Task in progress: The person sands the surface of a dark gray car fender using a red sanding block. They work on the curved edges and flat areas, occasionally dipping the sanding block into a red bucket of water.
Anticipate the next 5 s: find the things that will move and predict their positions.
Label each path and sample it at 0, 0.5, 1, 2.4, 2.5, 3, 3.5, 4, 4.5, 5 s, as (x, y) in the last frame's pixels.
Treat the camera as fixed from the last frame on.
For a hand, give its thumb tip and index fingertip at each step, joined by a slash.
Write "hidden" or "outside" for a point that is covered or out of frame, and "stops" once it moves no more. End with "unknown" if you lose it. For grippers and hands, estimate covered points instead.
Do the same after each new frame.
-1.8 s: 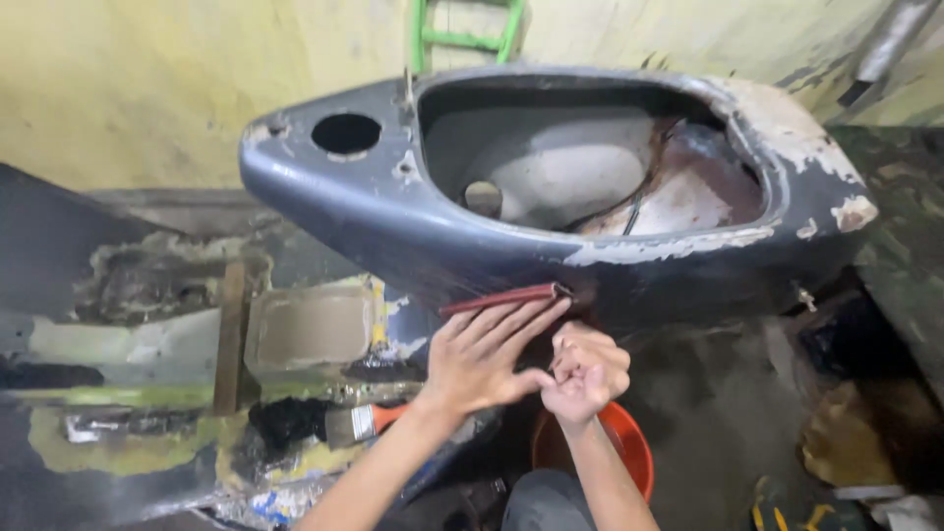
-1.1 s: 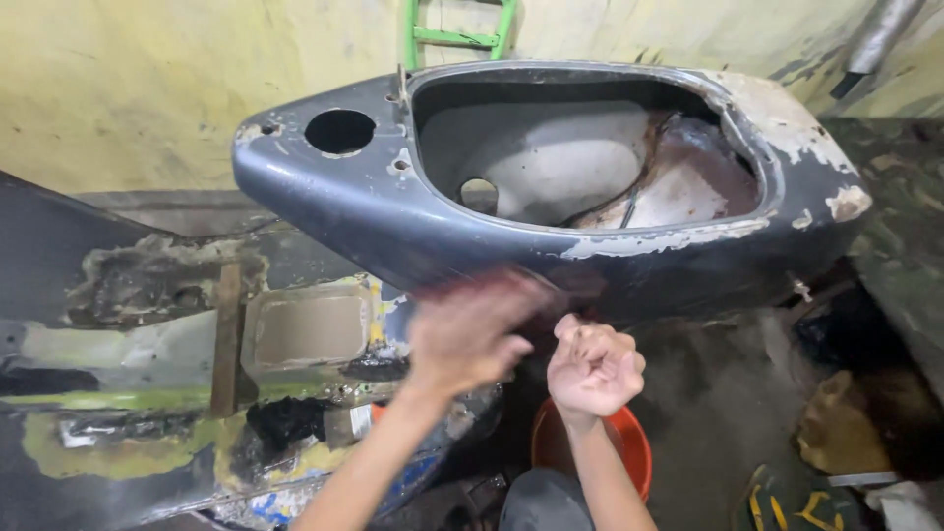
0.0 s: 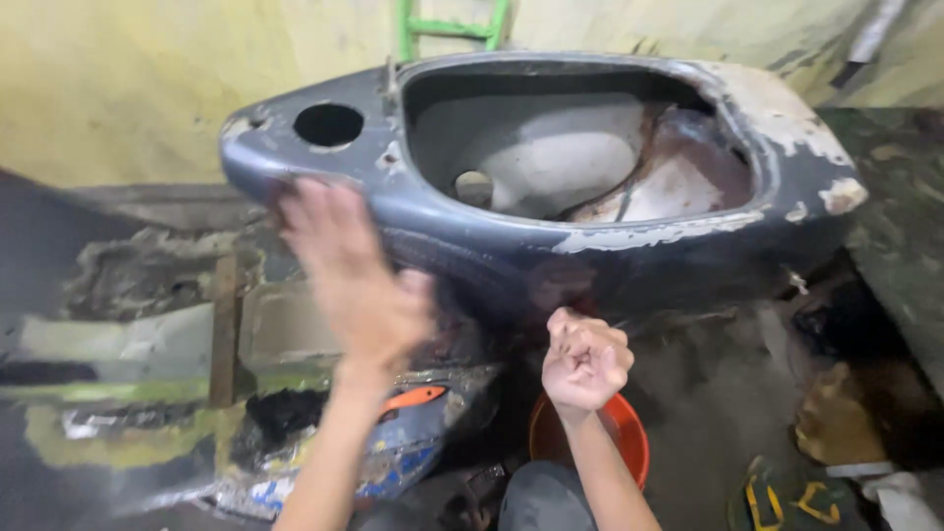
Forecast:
red sanding block: (302, 207) (471, 268) (301, 209) (460, 307) (459, 290) (316, 250) (454, 270) (253, 181) (445, 278) (240, 206)
left hand: (426, 270)/(349, 186) (529, 336)/(528, 259) (414, 265)/(344, 189) (527, 365)/(511, 307) (524, 336)/(512, 278) (428, 289)/(349, 232) (519, 333)/(510, 256) (355, 236)/(274, 156) (513, 348)/(498, 262) (341, 257)/(278, 171)
right hand: (615, 349)/(569, 368) (602, 348)/(567, 373) (597, 332)/(570, 369) (592, 354)/(560, 373) (589, 354)/(560, 372) (588, 353)/(562, 375) (579, 358)/(553, 376) (596, 355)/(566, 379) (578, 357)/(551, 373) (568, 365)/(550, 383)

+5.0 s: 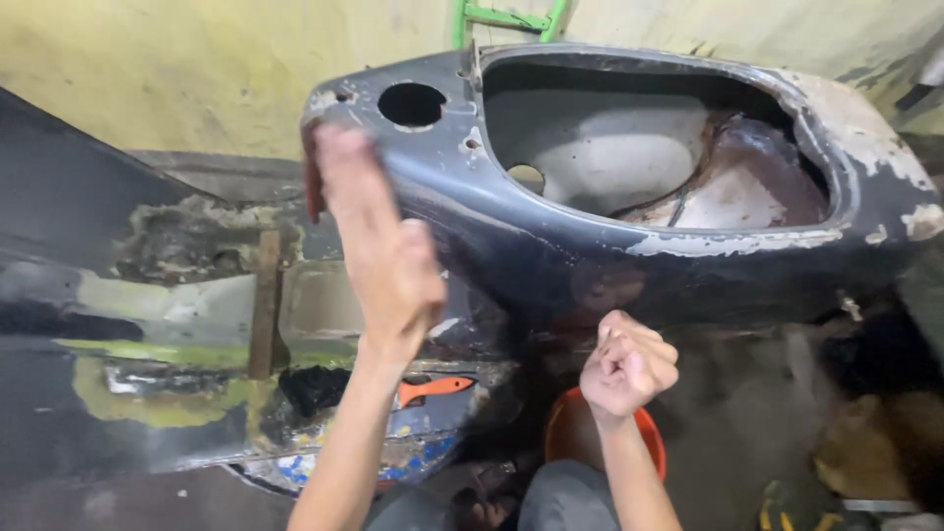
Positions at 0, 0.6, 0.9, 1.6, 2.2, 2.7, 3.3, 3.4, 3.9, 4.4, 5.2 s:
red sanding block: (327, 162) (486, 220) (559, 287) (573, 296) (517, 264) (541, 292) (506, 226) (601, 278) (453, 161) (577, 236) (589, 238)
left hand: (419, 227)/(365, 131) (558, 277)/(555, 203) (594, 348)/(602, 296) (589, 348)/(599, 310) (567, 317)/(575, 262) (561, 335)/(588, 301) (581, 280)/(596, 205) (601, 318)/(630, 271) (530, 228)/(505, 140) (630, 324)/(641, 236) (626, 311)/(651, 242)
right hand: (633, 362)/(602, 378) (639, 348)/(604, 365) (646, 356)/(603, 369) (682, 361)/(627, 361) (752, 332)/(691, 342) (729, 329)/(666, 340) (726, 329)/(663, 341) (730, 332)/(665, 343) (709, 331)/(660, 350) (703, 334)/(656, 349) (691, 338)/(645, 351)

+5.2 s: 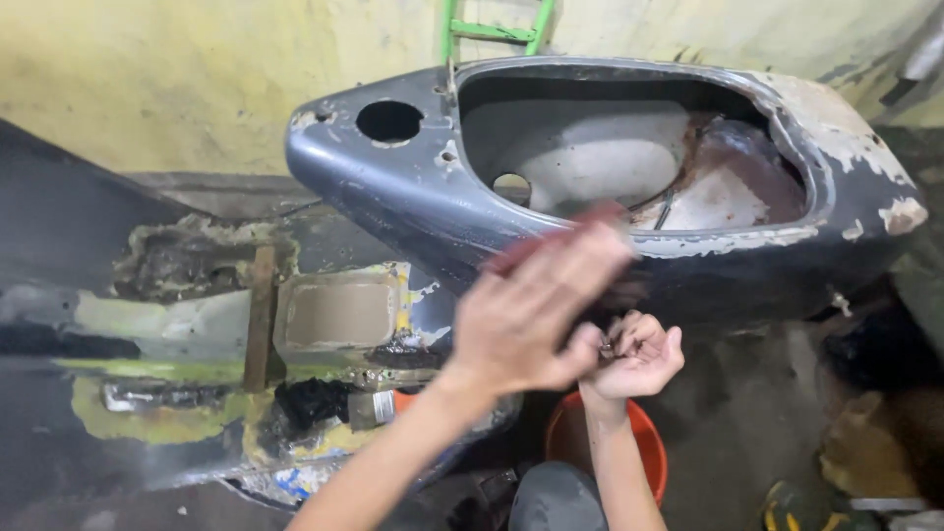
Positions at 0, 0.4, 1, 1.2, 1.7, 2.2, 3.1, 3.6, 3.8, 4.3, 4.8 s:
red sanding block: (561, 248) (421, 190) (524, 234) (397, 171) (521, 219) (496, 211) (618, 261) (726, 219) (733, 223) (697, 227) (662, 250)
left hand: (603, 318)/(620, 248) (502, 240)/(485, 160) (572, 315)/(585, 237) (483, 242)/(464, 157) (588, 309)/(586, 215) (557, 280)/(567, 201) (619, 335)/(636, 289) (528, 314)/(564, 269) (525, 313)/(549, 265) (518, 293)/(522, 262) (533, 313)/(520, 326)
right hand: (679, 338)/(635, 354) (678, 332)/(631, 352) (674, 326)/(630, 347) (677, 323)/(632, 345) (672, 329)/(628, 347) (677, 339)/(630, 359) (615, 335)/(636, 296) (671, 303)/(704, 220) (675, 295)/(704, 226) (649, 284)/(685, 224) (608, 324)/(634, 251)

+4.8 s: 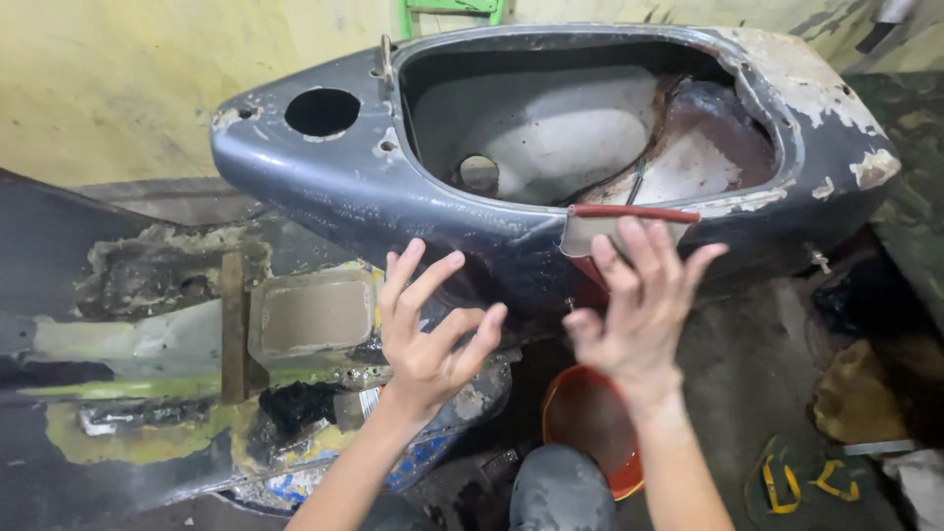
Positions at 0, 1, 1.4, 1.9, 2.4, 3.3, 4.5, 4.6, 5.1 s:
red sanding block: (625, 233) (649, 240) (684, 218) (671, 203) (683, 217) (686, 222) (747, 188) (654, 242) (699, 209)
left hand: (496, 307)/(484, 322) (487, 316)/(494, 308) (482, 331)/(487, 310) (472, 355)/(489, 338) (465, 360)/(484, 337) (473, 340)/(488, 316) (376, 298)/(374, 342) (379, 297)/(377, 342) (416, 324)/(397, 367)
right hand: (575, 314)/(598, 235) (580, 304)/(611, 266) (636, 268)/(654, 229) (631, 260)/(648, 211) (618, 272)/(657, 213) (625, 268)/(655, 227) (686, 244)/(729, 186) (588, 297)/(624, 238) (621, 271)/(674, 212)

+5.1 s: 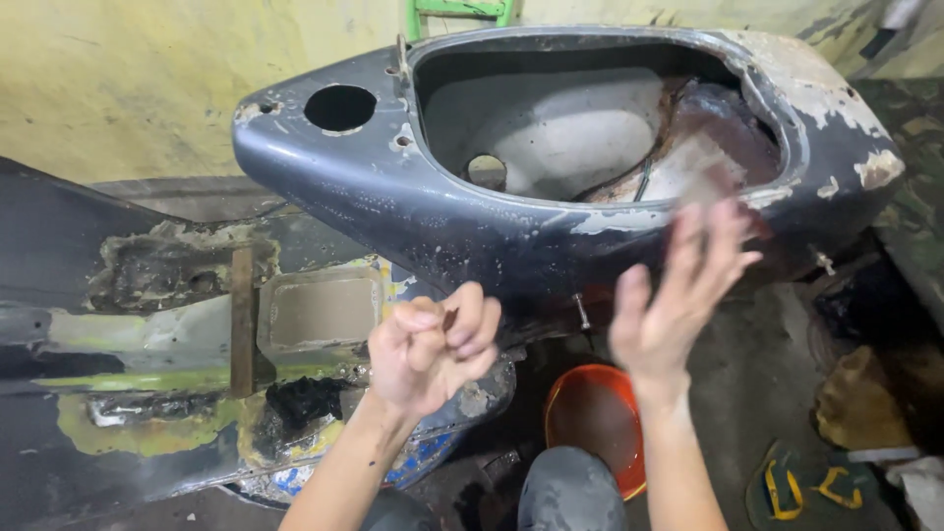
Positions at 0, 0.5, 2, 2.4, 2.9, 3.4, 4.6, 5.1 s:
red sanding block: (714, 205) (732, 192) (727, 191) (686, 209) (686, 207) (723, 192) (772, 186) (721, 218)
left hand: (433, 311)/(412, 354) (426, 316)/(405, 366) (397, 352)/(396, 379) (408, 351)/(392, 377) (400, 350)/(398, 381) (385, 320)/(374, 388) (531, 329)/(553, 327) (546, 329)/(571, 305)
right hand: (634, 265)/(689, 207) (661, 254)/(711, 197) (655, 255)/(705, 200) (605, 273)/(659, 213) (610, 270)/(657, 211) (641, 256)/(696, 197) (709, 243)/(755, 190) (672, 250)/(760, 206)

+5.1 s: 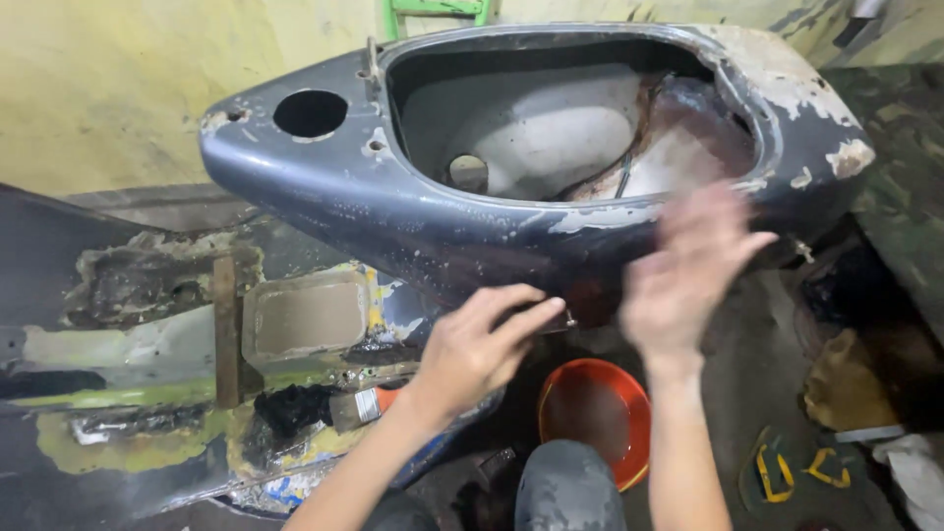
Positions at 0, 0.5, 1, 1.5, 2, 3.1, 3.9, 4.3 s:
red sanding block: (702, 212) (626, 218) (600, 206) (669, 205) (579, 266) (601, 266) (722, 249) (671, 239)
left hand: (533, 329)/(556, 304) (581, 343)/(577, 333) (573, 370)/(580, 347) (584, 379)/(580, 369) (589, 393)/(588, 368) (586, 397)/(580, 384) (575, 394)/(577, 383) (572, 398)/(579, 389)
right hand: (656, 245)/(739, 199) (596, 275)/(597, 232) (566, 291)/(571, 227) (655, 222)/(658, 219) (556, 298)/(555, 254) (587, 299)/(579, 294) (690, 273)/(687, 229) (656, 280)/(637, 268)

